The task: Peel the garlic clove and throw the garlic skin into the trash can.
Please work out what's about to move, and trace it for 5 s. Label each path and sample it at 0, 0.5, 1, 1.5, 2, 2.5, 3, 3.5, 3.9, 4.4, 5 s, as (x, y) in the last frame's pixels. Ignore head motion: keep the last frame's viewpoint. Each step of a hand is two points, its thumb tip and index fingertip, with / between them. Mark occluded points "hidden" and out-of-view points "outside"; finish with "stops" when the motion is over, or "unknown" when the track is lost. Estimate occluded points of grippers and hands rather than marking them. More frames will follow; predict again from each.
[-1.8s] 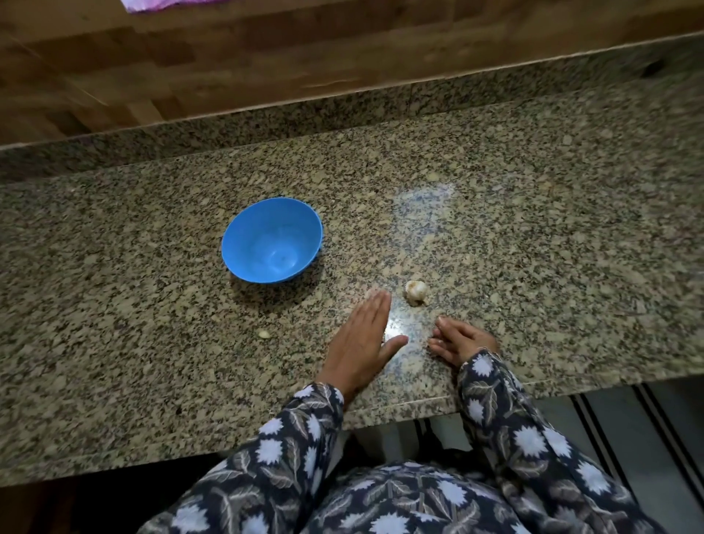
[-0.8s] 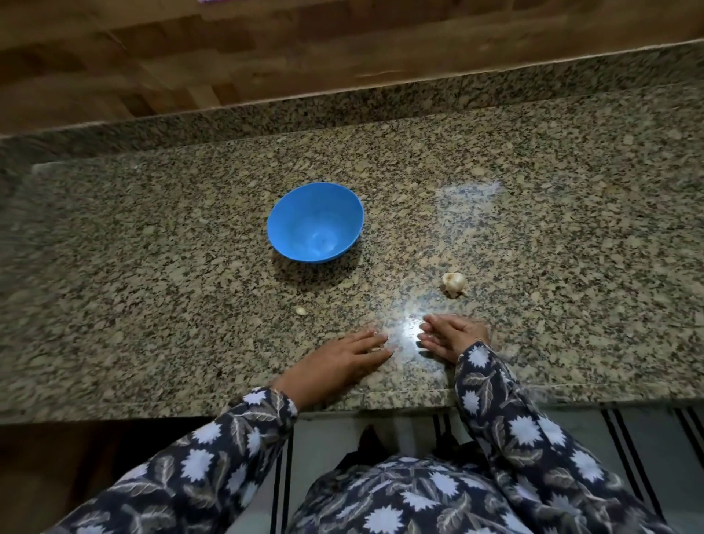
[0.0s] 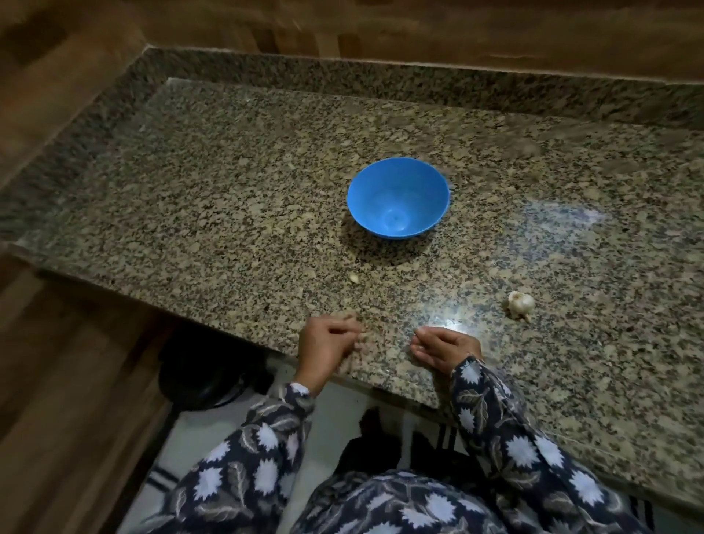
pinch of garlic skin: hidden (151, 387) (61, 392) (46, 400) (35, 419) (46, 424) (51, 439) (142, 409) hidden hidden hidden
left hand: (356, 331)/(360, 325) (157, 390)/(159, 383) (68, 397)/(66, 391) (54, 405)/(52, 399) (43, 423)/(43, 417) (51, 428)/(53, 421) (57, 443)/(56, 436) (141, 416)/(144, 409) (148, 422)/(156, 421) (163, 401)/(158, 400) (107, 407)/(113, 403)
right hand: (416, 333)/(413, 333) (208, 367)/(201, 369) (113, 374)/(100, 378) (111, 359)/(103, 362) (112, 369)/(105, 373) (117, 380)/(113, 384) (114, 399)/(112, 402) (161, 389)/(165, 391) (175, 388)/(178, 388) (162, 392)/(166, 391) (136, 375)/(140, 380)

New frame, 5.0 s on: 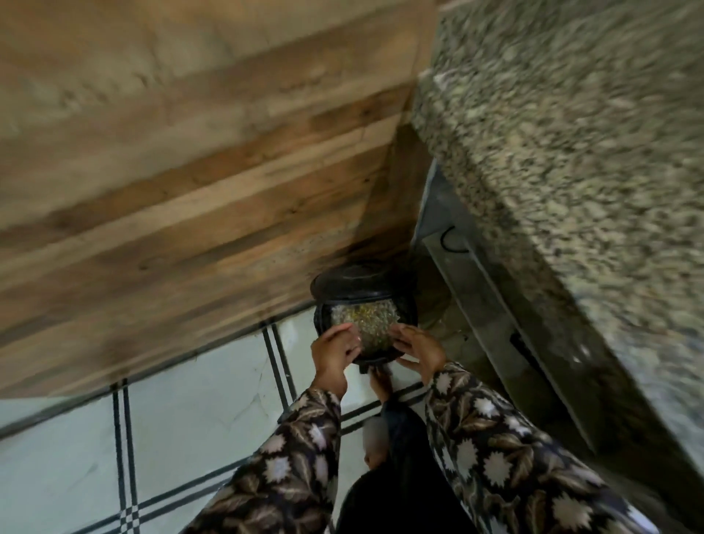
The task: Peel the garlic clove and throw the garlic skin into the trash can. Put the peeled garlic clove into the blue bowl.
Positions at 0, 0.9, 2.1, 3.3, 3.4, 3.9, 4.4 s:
left hand: (354, 333)/(356, 328) outside outside outside outside outside outside
right hand: (401, 328)/(391, 326) outside outside outside outside outside outside

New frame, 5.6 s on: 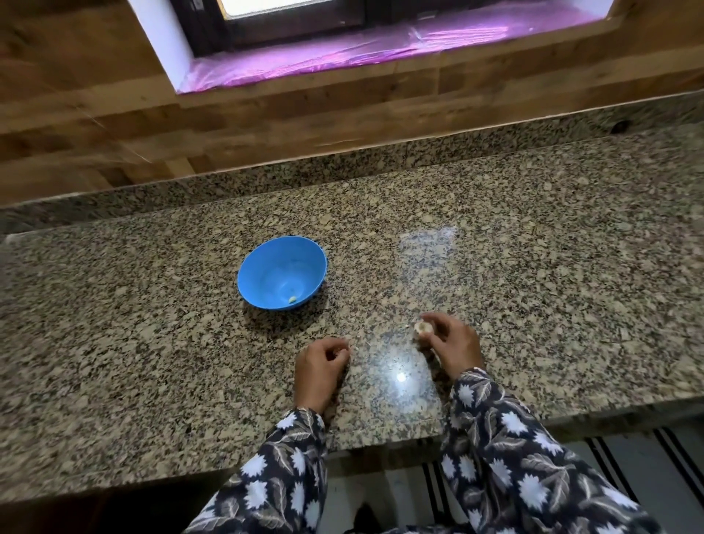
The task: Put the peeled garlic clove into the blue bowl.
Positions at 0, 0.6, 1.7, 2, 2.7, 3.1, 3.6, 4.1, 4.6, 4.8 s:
garlic bulb: (425, 328) (433, 341) stops
small garlic clove: (340, 352) (340, 354) (365, 356) (372, 356) (375, 355) (380, 359) (370, 357) hidden hidden hidden
left hand: (348, 351)/(348, 343) (346, 349)/(346, 341) (364, 359)/(367, 364) (368, 361)/(372, 358) (372, 354)/(376, 354) (380, 359)/(380, 354) (372, 358)/(371, 358) (344, 358)/(343, 355) (340, 354)/(343, 359) (339, 358)/(343, 363)
right hand: (425, 331)/(423, 311) (383, 357)/(386, 326) (370, 372)/(379, 330) (384, 356)/(377, 348) (383, 362)/(381, 353) (380, 367)/(381, 354) (388, 368)/(388, 354) (387, 374)/(386, 356) (386, 373)/(385, 349) (386, 373)/(386, 347)

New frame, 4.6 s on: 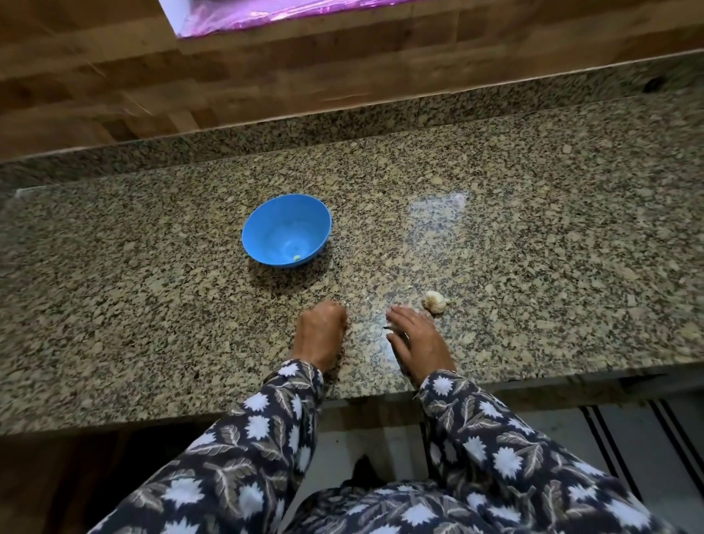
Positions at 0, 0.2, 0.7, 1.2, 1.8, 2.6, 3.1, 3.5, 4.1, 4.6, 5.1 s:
small garlic clove: hidden hidden (359, 327) (366, 330) (372, 317) (388, 309) (383, 319) (377, 322) (370, 315) (356, 312) (316, 321)
left hand: (342, 311)/(345, 316) (341, 315)/(345, 320) (356, 330)/(353, 318) (365, 330)/(348, 317) (368, 317)/(354, 308) (363, 316)/(356, 305) (369, 316)/(364, 300) (375, 321)/(369, 306) (367, 317)/(353, 305) (355, 313)/(336, 298) (302, 328)/(297, 313)
right hand: (387, 331)/(387, 308) (387, 331)/(388, 306) (367, 328)/(369, 322) (370, 331)/(368, 322) (372, 318)/(371, 315) (385, 305)/(385, 298) (382, 315)/(380, 315) (379, 321)/(376, 327) (384, 313)/(377, 321) (382, 318)/(378, 322) (414, 331)/(410, 335)

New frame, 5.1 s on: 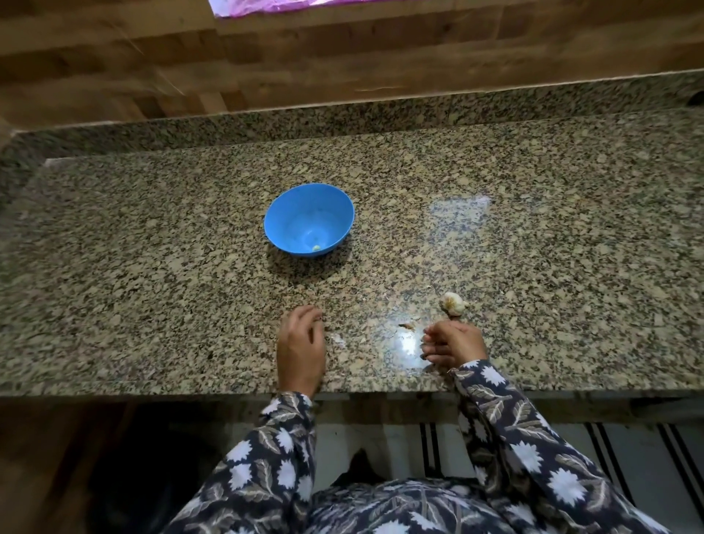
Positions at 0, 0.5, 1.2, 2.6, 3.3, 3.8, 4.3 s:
small garlic clove: (332, 312) (295, 317) stops
papery garlic skin pieces: (406, 326) (406, 326) (406, 326) hidden (407, 337) (462, 330) (504, 324)
left hand: (318, 319)/(313, 303) (405, 292)/(380, 264) (388, 316)/(394, 289) (341, 336)/(345, 333) (403, 321)/(411, 314) (403, 314)/(369, 282) (447, 262)/(451, 251)
right hand: (430, 331)/(427, 335) (457, 332)/(451, 336) (455, 329)/(451, 333) (403, 326)/(403, 332) unknown

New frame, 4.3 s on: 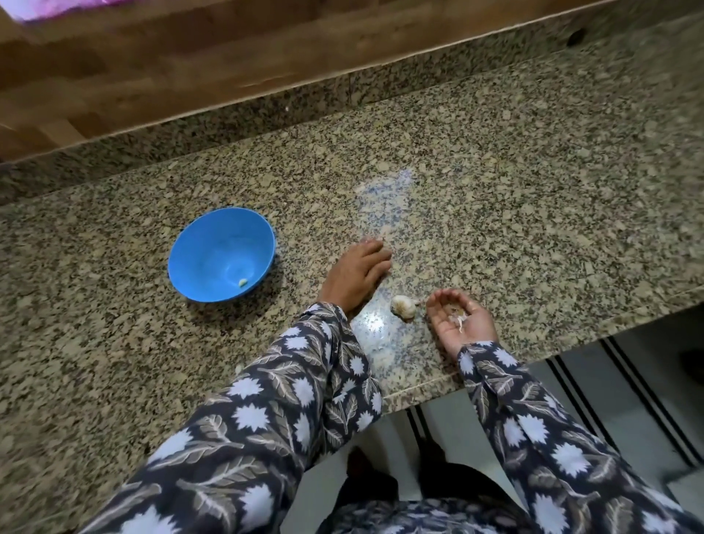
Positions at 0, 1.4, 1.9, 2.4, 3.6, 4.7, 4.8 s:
papery garlic skin pieces: (458, 318) (462, 353) (396, 363) (374, 378) outside hidden hidden
left hand: (388, 262)/(389, 247) (404, 366)/(410, 342) (300, 407)/(317, 377) (298, 381)/(300, 376) outside outside outside
right hand: (450, 293)/(450, 290) (448, 320)/(450, 323) (379, 335)/(378, 339) (350, 353)/(349, 357) outside unknown

